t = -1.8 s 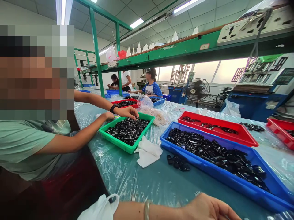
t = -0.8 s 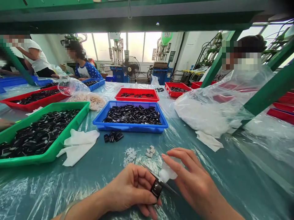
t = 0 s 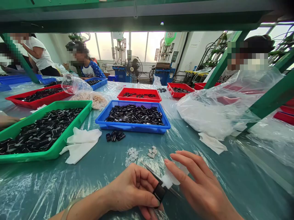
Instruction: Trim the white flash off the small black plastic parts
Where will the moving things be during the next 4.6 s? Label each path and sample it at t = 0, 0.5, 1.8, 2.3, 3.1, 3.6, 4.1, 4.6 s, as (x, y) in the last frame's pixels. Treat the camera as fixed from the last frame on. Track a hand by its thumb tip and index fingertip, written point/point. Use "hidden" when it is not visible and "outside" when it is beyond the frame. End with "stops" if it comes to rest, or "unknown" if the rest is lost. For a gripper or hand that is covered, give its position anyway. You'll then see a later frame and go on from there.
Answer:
small translucent squeeze bottle: (174, 175) (176, 177) (177, 180) (177, 180) (178, 182) (178, 184) (176, 180) (175, 180)
small black plastic part: (159, 193) (159, 193) (160, 197) (160, 198) (161, 199) (161, 200) stops
left hand: (161, 205)/(164, 196) (161, 205)/(163, 197) (164, 210)/(164, 200) (163, 212)/(164, 203) (164, 212)/(165, 202) (164, 214)/(165, 204) stops
right hand: (183, 171)/(166, 165) (183, 175)/(167, 166) (186, 178)/(168, 170) (186, 181)/(168, 170) (186, 179)/(168, 173) (185, 181)/(169, 174) (182, 178)/(167, 170) (183, 178)/(167, 171)

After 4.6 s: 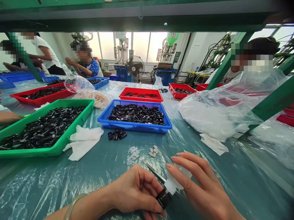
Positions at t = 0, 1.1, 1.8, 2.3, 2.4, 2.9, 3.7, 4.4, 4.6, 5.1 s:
small translucent squeeze bottle: (177, 179) (178, 180) (178, 180) (176, 178) (177, 179) (180, 155) (180, 151) stops
small black plastic part: (164, 199) (164, 199) (164, 197) (164, 198) (163, 197) (151, 161) (126, 133) (140, 154) (142, 157) (143, 151)
left hand: (167, 212)/(166, 202) (167, 211)/(166, 201) (166, 210)/(166, 202) (167, 209)/(166, 201) (167, 208)/(166, 199) (157, 169)/(152, 161) (130, 137)/(127, 134) (145, 158)/(140, 152) (146, 160)/(142, 155) (148, 157)/(145, 148)
right hand: (185, 177)/(169, 169) (184, 176)/(168, 169) (185, 178)/(169, 170) (183, 174)/(168, 169) (184, 175)/(168, 170) (175, 157)/(174, 148) (173, 152)/(176, 144) (182, 158)/(196, 143) (174, 170)/(171, 160) (160, 164)/(151, 156)

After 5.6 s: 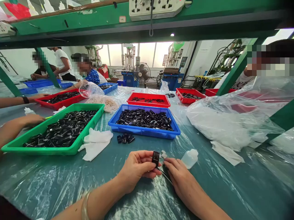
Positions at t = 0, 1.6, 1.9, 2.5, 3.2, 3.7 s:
small black plastic part: (156, 158) (165, 180) (164, 179) (144, 149) (155, 162) (164, 185)
left hand: (160, 163)/(159, 156) (173, 186)/(169, 186) (168, 187)/(167, 186) (145, 145)/(145, 147) (159, 165)/(158, 164) (170, 192)/(168, 189)

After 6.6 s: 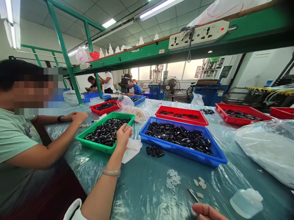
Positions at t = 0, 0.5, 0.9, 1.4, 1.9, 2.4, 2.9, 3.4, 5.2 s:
small black plastic part: hidden hidden (169, 161) (194, 213) (201, 202) (199, 202) (198, 200) (196, 198) outside
metal tweezers: (195, 197) (195, 197) (195, 197) (195, 197) (195, 197) (195, 197) (195, 197) outside hidden
left hand: (133, 126)/(133, 125) (153, 155)/(160, 152) (167, 157)/(169, 157) (199, 204)/(198, 204) (209, 199)/(209, 211) (207, 197)/(209, 212) (203, 195)/(206, 211) (203, 194)/(204, 210) outside

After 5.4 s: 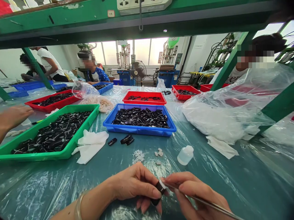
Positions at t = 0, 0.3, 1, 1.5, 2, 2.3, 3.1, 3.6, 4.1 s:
small black plastic part: (157, 193) (155, 182) (156, 184) (159, 190) (160, 192) (160, 192) (160, 193) (160, 194) (165, 204)
metal tweezers: (202, 202) (214, 179) (193, 164) (183, 165) (178, 168) (178, 167) (178, 166) (180, 165) (168, 175)
small white plastic insert: (163, 185) (165, 177) hidden hidden hidden hidden hidden hidden (170, 191)
left hand: (161, 193)/(164, 204) (160, 183)/(164, 187) (162, 181)/(166, 189) (165, 186)/(168, 194) (164, 188)/(166, 197) (165, 188)/(167, 198) (164, 189)/(168, 198) (169, 191)/(169, 199) (170, 215)/(181, 204)
right hand: (177, 188)/(181, 195) (183, 173)/(184, 174) (179, 165)/(178, 167) (172, 167)/(172, 170) (168, 170)/(169, 172) (166, 170)/(168, 173) (167, 169)/(167, 171) (170, 168)/(170, 171) (175, 184)/(176, 193)

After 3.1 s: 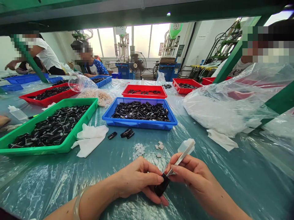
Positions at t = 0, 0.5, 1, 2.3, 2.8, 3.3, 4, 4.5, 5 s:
small translucent squeeze bottle: (186, 147) (186, 147) (186, 147) (186, 147) (186, 147) (186, 147) (185, 150) (178, 167) (177, 171)
small black plastic part: (162, 185) (162, 186) (167, 195) (164, 175) (164, 174) (163, 174) (162, 172) (167, 184) (168, 188)
metal tweezers: (180, 159) (183, 158) (169, 167) (176, 178) stops
small white plastic insert: hidden hidden (172, 183) (166, 173) (166, 170) hidden hidden hidden hidden
left hand: (166, 181)/(169, 189) (171, 184)/(170, 190) (172, 206)/(183, 195) (172, 186)/(176, 183) (171, 186)/(174, 182) (170, 185)/(173, 183) (169, 181)/(170, 178) (172, 195)/(175, 197) (171, 198)/(174, 201)
right hand: (168, 162)/(169, 164) (172, 160)/(172, 163) (175, 175)/(176, 184) (173, 174)/(163, 174) (175, 174)/(166, 169) (175, 175)/(170, 173) (178, 151)/(176, 142) (187, 160)/(170, 153) (185, 165)/(168, 157)

